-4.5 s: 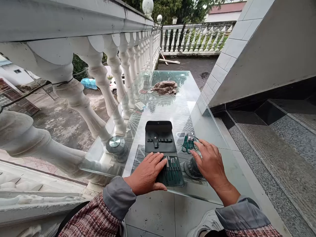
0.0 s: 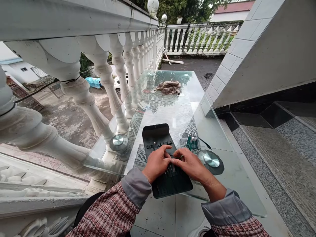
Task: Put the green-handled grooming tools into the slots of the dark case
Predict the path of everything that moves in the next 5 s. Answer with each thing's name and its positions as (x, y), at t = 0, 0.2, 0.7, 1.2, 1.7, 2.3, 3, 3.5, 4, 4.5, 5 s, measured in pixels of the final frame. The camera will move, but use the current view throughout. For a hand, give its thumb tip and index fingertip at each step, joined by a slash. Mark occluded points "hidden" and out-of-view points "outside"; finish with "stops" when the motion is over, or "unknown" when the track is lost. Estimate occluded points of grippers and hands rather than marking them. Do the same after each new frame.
dark grooming kit case: (163, 158) (163, 158) (164, 159) (161, 157) (161, 158) (161, 158) (160, 159) (160, 160) (160, 159) (161, 158) (169, 161)
slim green-handled tool: (175, 165) (174, 164) (176, 165) (194, 162) (199, 166) (205, 172) stops
green-handled nail file: hidden hidden hidden (169, 171) (169, 171) (169, 171) (169, 171) (169, 171) (170, 171) (170, 167) (182, 153)
left hand: (169, 160)/(172, 149) (168, 159)/(172, 148) (168, 163)/(174, 151) (165, 161)/(170, 149) (181, 209)/(178, 203) (178, 213)/(182, 205) (176, 213)/(179, 206) (175, 212)/(178, 206) (176, 212)/(178, 204) (177, 210)/(180, 204) (177, 215)/(181, 208)
right hand: (174, 159)/(174, 159) (173, 163)/(173, 159) (175, 159)/(176, 161) (194, 155)/(195, 157) (197, 164)/(198, 162) (179, 179)/(182, 181) (166, 159)/(168, 163) (164, 161)/(167, 163) (166, 160)/(167, 162) (164, 154)/(166, 156) (180, 138)/(183, 140)

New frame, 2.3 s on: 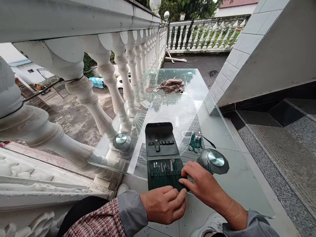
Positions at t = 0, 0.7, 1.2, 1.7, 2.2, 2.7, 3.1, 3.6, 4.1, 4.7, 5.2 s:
dark grooming kit case: (163, 156) (163, 158) (163, 158) (163, 157) (163, 157) (172, 159) (166, 154) stops
green-handled nail file: (172, 168) (172, 168) (172, 168) (173, 169) (172, 166) (185, 151) (207, 166) (216, 177) (209, 173) (212, 175) (207, 173)
right hand: (182, 177)/(185, 179) (169, 158)/(171, 161) (167, 159)/(170, 161) (169, 158)/(170, 160) (167, 153)/(168, 154) (183, 136)/(186, 138) (201, 151)/(205, 153) (207, 156)/(205, 158) (216, 175)/(218, 176) (216, 167)/(215, 169) (218, 175)/(214, 175)

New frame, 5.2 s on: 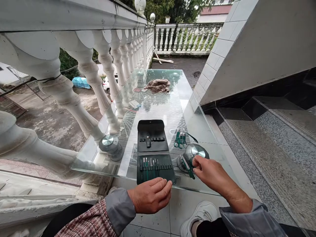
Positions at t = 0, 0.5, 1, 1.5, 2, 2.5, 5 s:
thin green-handled pick: hidden hidden hidden (157, 169) (155, 169) (154, 171) (173, 152)
left hand: (167, 202)/(171, 194) (167, 200)/(171, 193) (168, 202)/(171, 194) (165, 207)/(171, 200) (163, 204)/(168, 199) (163, 212)/(169, 206) (159, 184)/(169, 199)
right hand: (200, 168)/(196, 169) (195, 162)/(195, 164) (185, 164)/(182, 162) (166, 161)/(163, 161) (153, 157)/(155, 160) (153, 159)/(157, 163) (177, 143)/(182, 148)

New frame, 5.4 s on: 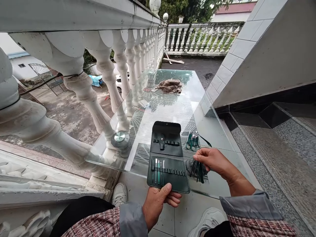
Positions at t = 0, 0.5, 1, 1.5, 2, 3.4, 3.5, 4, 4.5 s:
green-handled steel-tipped tool: (159, 171) (159, 171) (159, 171) (163, 172) (164, 172) (194, 169) (194, 169) (192, 169) hidden
green-handled cuticle tool: (153, 171) (153, 171) (153, 171) (153, 171) (153, 171) (153, 171) (153, 171) (153, 171) (161, 172)
right hand: (192, 156)/(198, 160) (188, 155)/(189, 154) (166, 159)/(163, 161) (162, 165)/(165, 166) (162, 166)/(165, 166) (197, 159)/(201, 161) (196, 159)/(200, 161) (191, 155)/(191, 153) (161, 163)/(160, 162)

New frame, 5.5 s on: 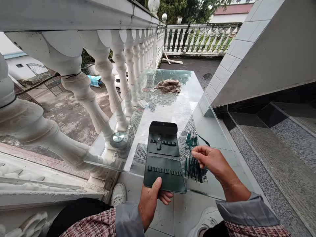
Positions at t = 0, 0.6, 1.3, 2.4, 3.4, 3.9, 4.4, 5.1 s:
slim dark green tool: hidden hidden hidden (186, 163) (171, 164) (154, 158) (148, 160) (147, 163)
left hand: (161, 177)/(169, 186) (167, 184)/(171, 198) (185, 208)/(187, 198) (179, 193)/(180, 174) (167, 178)/(170, 172) (173, 194)/(179, 181) stops
right hand: (190, 152)/(192, 153) (192, 153)/(191, 154) (188, 153)/(189, 157) (187, 154)/(185, 152) (175, 149)/(174, 148) (157, 143)/(159, 142) (150, 147)/(149, 148) (149, 154)/(146, 156)

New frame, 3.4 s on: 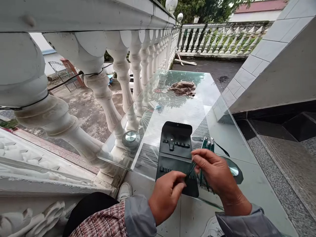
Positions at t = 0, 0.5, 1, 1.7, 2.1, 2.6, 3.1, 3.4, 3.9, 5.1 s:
slim dark green tool: (190, 170) (170, 162) (163, 163) (161, 166) (163, 170) stops
green-handled flat-tipped tool: hidden hidden hidden hidden hidden (208, 176) (211, 174) (202, 166) (171, 163) (166, 167)
left hand: (183, 185)/(187, 179) (189, 203)/(196, 189) (189, 202)/(197, 190) (188, 202)/(196, 191) (186, 202)/(196, 189) (186, 201)/(196, 190) (187, 201)/(196, 190) (190, 208)/(199, 196) (191, 212)/(199, 202) (191, 210)/(197, 203)
right hand: (194, 155)/(192, 153) (174, 147)/(174, 145) (164, 150)/(163, 150) (163, 157)/(159, 158) (212, 150)/(210, 150) (206, 170)/(211, 177) (211, 167)/(214, 172) (197, 160)/(196, 150) (171, 153)/(172, 148) (166, 156)/(166, 160)

